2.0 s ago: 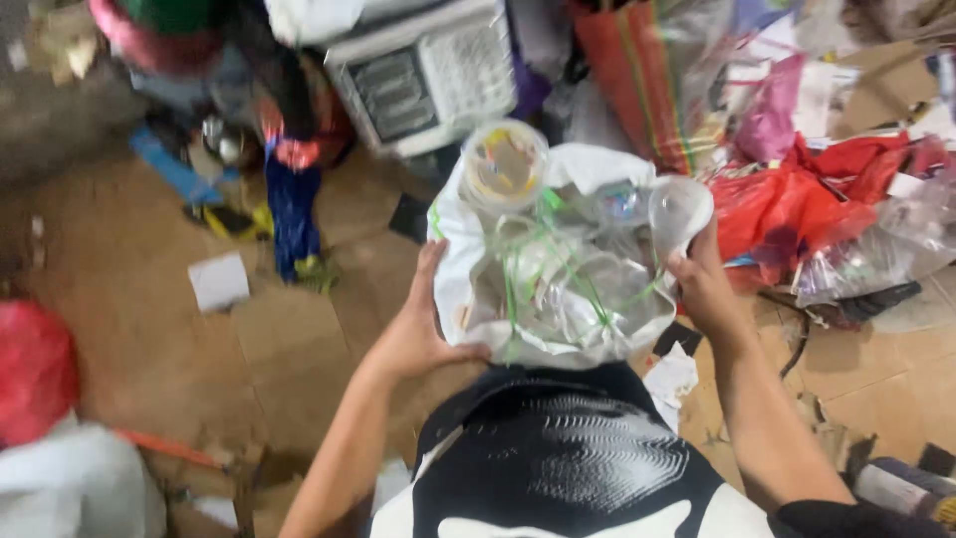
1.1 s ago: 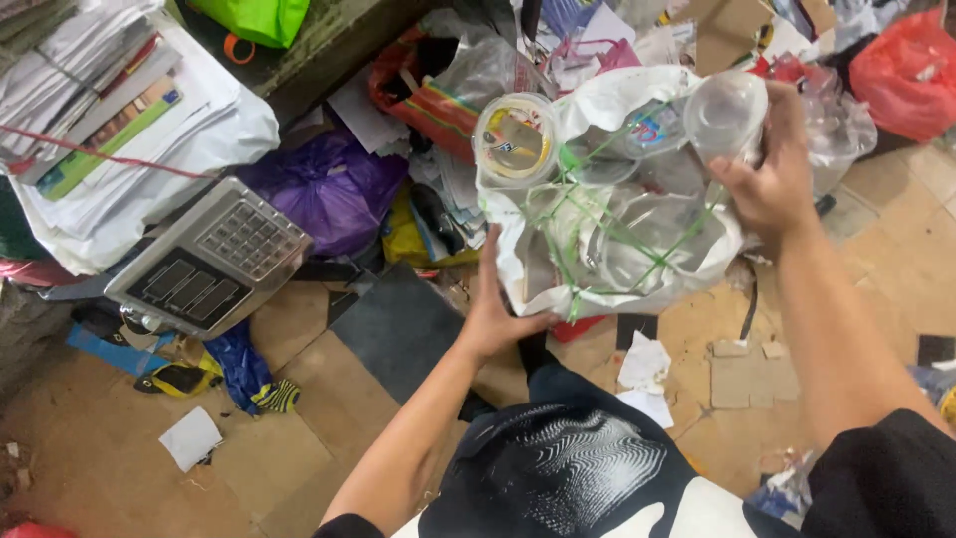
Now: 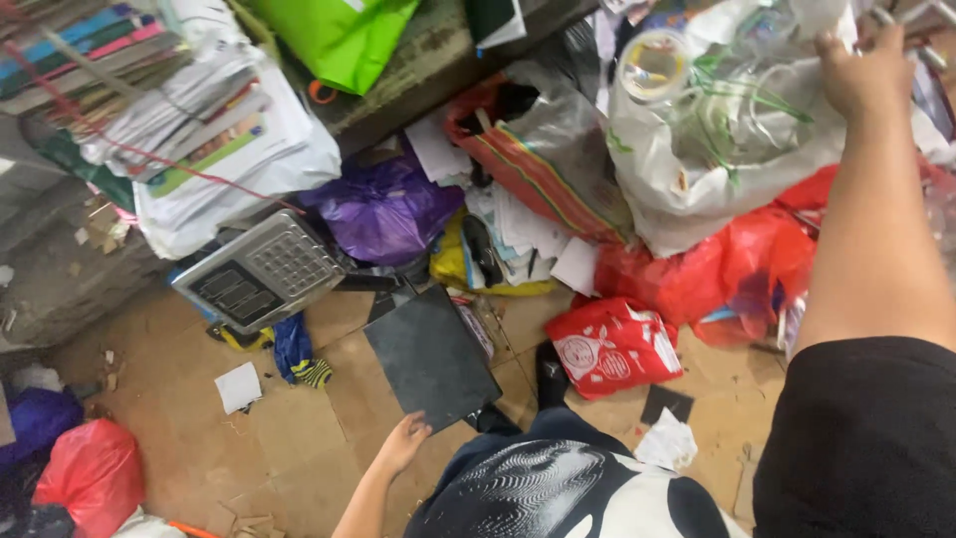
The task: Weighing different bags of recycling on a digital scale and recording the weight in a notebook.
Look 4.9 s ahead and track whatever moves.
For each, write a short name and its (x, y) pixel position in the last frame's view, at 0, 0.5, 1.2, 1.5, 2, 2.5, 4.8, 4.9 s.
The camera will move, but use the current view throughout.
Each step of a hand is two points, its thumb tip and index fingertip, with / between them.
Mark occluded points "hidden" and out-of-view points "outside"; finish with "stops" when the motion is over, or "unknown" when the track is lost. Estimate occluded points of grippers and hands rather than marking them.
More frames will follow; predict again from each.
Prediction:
white sack of plastic cups tied with green string: (724, 127) (701, 108) (663, 76) (660, 83) (565, 210) stops
left hand: (433, 428)/(425, 412) (415, 448)/(410, 435) (421, 381)/(420, 362) (457, 362)/(456, 337) (411, 405)/(409, 384) (384, 438)/(383, 416) (307, 422)/(303, 399) (242, 435)/(245, 405)

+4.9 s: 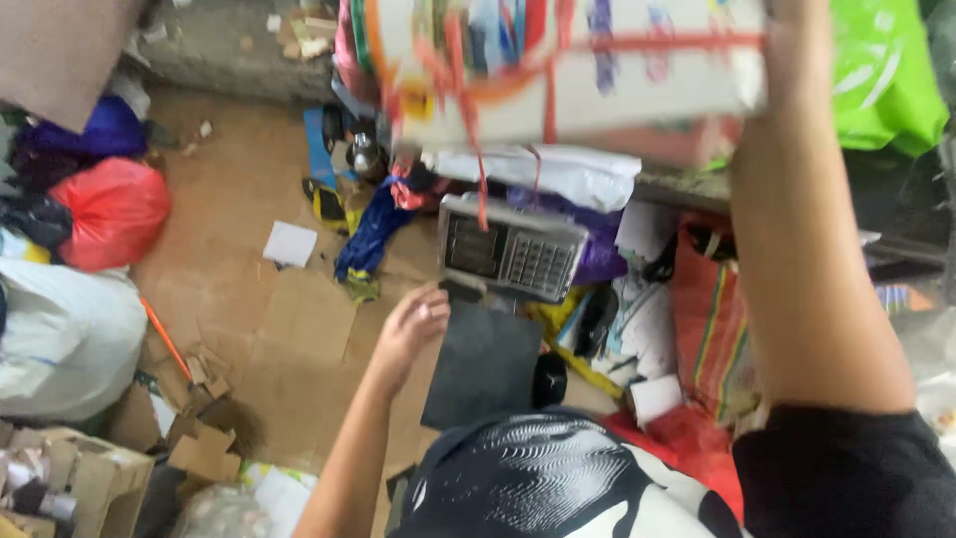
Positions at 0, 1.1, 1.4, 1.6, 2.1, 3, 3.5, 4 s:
left hand: (426, 311)/(435, 289) (446, 333)/(444, 325) (442, 336)/(441, 326) (443, 347)/(440, 330) (429, 418)/(433, 401) (417, 412)/(423, 399) (415, 402)/(421, 391) (483, 375)/(487, 365)

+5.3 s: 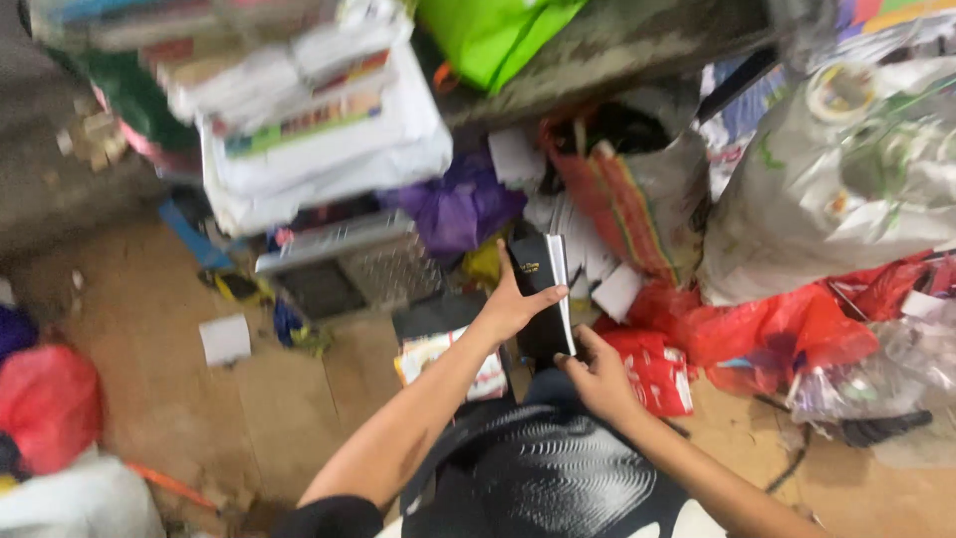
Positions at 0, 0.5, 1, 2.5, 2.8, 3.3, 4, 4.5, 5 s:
black-covered notebook: (541, 296) (406, 376) (361, 391) (403, 373) (400, 380) (397, 382) stops
blue pencil: hidden (386, 383) (358, 396) (342, 523) outside outside outside outside outside
left hand: (559, 290)/(494, 244) (376, 394)/(372, 338) (297, 421)/(343, 384) (304, 417)/(349, 385) (300, 420)/(345, 389) (296, 420)/(338, 393) (291, 425)/(332, 395) stops
right hand: (561, 357)/(564, 348) (442, 439)/(453, 410) (421, 448)/(435, 413) (299, 487)/(296, 486) (293, 495)/(289, 498) (289, 493)/(286, 500) (281, 503)/(282, 506) stops

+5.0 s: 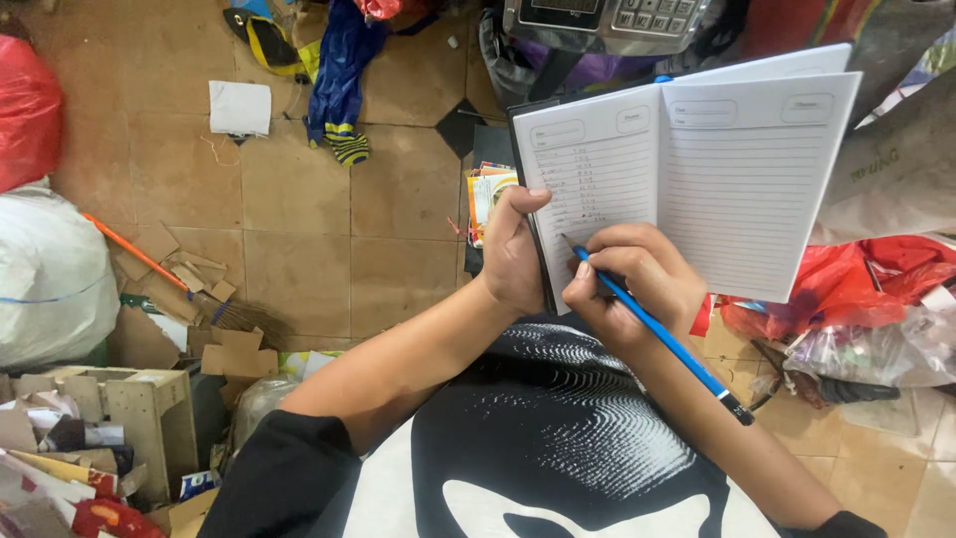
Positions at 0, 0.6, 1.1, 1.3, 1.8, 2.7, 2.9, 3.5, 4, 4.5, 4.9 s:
black-covered notebook: (660, 191) (652, 195) (652, 189) (635, 195) (582, 199) (546, 189) (551, 190) (540, 181) (528, 182) stops
blue pencil: (657, 329) (655, 338) (692, 351) (682, 364) (602, 344) (566, 351) (567, 351) (561, 345) (554, 344) (549, 340) (545, 337)
left hand: (539, 194)/(599, 175) (531, 201)/(593, 181) (528, 201)/(594, 185) (515, 207)/(583, 186) (470, 220)/(534, 186) (435, 198)/(497, 179) (438, 195)/(499, 174) (425, 193)/(489, 172) (416, 196)/(478, 171) stops
right hand: (579, 260)/(598, 259) (576, 265)/(593, 270) (610, 271)/(623, 277) (603, 283)/(619, 287) (525, 294)/(543, 293) (491, 280)/(511, 295) (498, 278)/(517, 294) (491, 273)/(511, 287) (485, 272)/(503, 285) (480, 268)/(498, 280) (475, 269)/(495, 280)

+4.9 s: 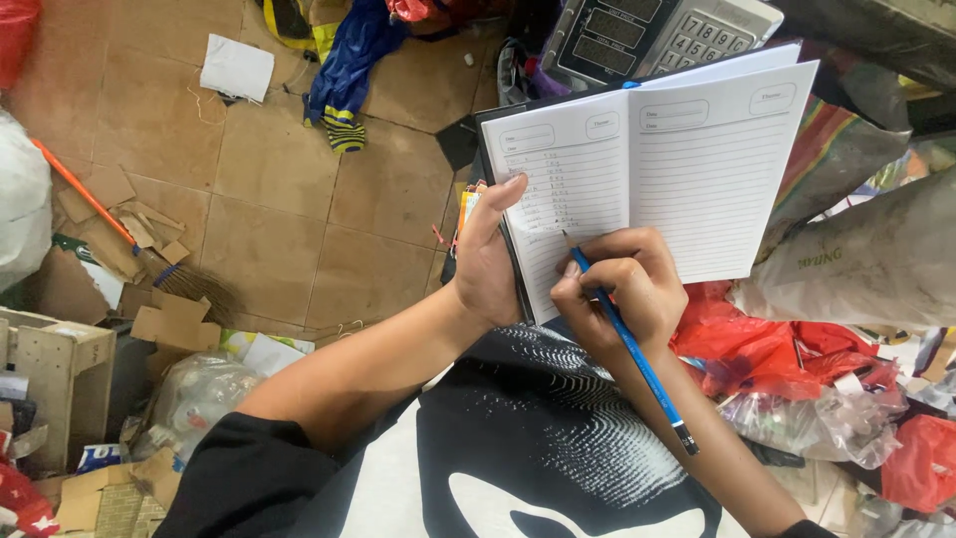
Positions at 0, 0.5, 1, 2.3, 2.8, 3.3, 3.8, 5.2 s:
black-covered notebook: (629, 191) (620, 189) (621, 188) (622, 184) (624, 188) (635, 184) (646, 199) outside
blue pencil: (629, 342) (625, 341) (626, 338) (629, 336) (625, 341) (724, 311) (639, 201) hidden
left hand: (514, 180)/(578, 168) (508, 179)/(574, 172) (510, 179)/(569, 168) (507, 178)/(567, 178) (510, 179)/(573, 175) (520, 177)/(582, 181) (542, 186)/(601, 194) (859, 260)/(860, 170)
right hand: (561, 267)/(587, 279) (558, 267)/(581, 281) (562, 266)/(585, 280) (563, 262)/(589, 278) (566, 263)/(587, 279) (628, 278)/(650, 271) (628, 258)/(654, 204) (832, 252)/(859, 220)

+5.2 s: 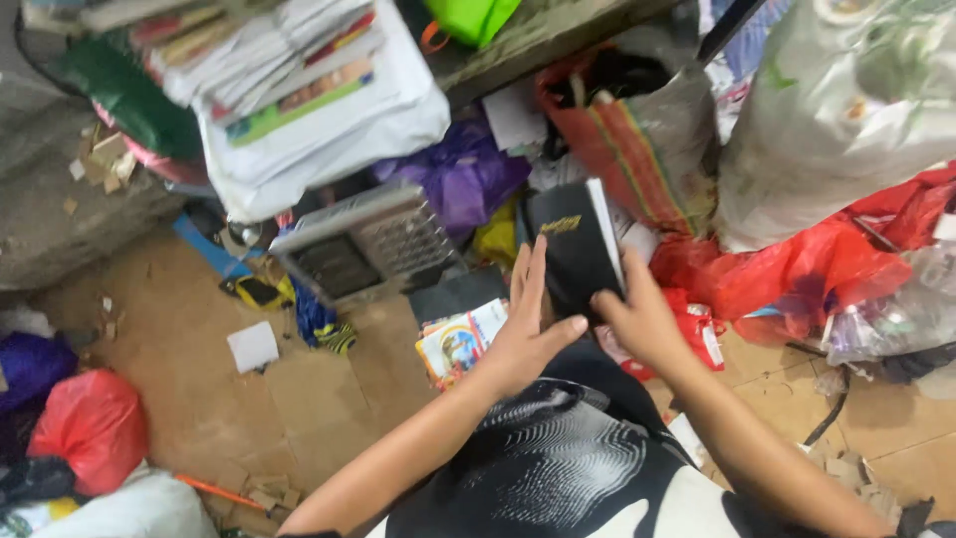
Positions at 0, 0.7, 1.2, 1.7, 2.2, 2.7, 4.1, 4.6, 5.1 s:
bundle of books tied with red string: (463, 344) (463, 344) (463, 344) (463, 344) (463, 344) (458, 330) (434, 355) (372, 210) outside
black-covered notebook: (575, 247) outside outside stops
left hand: (580, 321)/(534, 240) (555, 266)/(555, 240) (533, 300)/(532, 277) (439, 449)/(437, 447) (421, 464)/(422, 454) (422, 537)/(425, 527) (343, 398)/(372, 378) (257, 325)/(170, 268) outside
right hand: (596, 294)/(603, 248) (624, 51)/outside (547, 311)/(539, 301) (671, 324)/(660, 323) (524, 342)/(526, 330) (485, 322)/(498, 311) (490, 367)/(497, 306) (504, 201)/(488, 105) outside

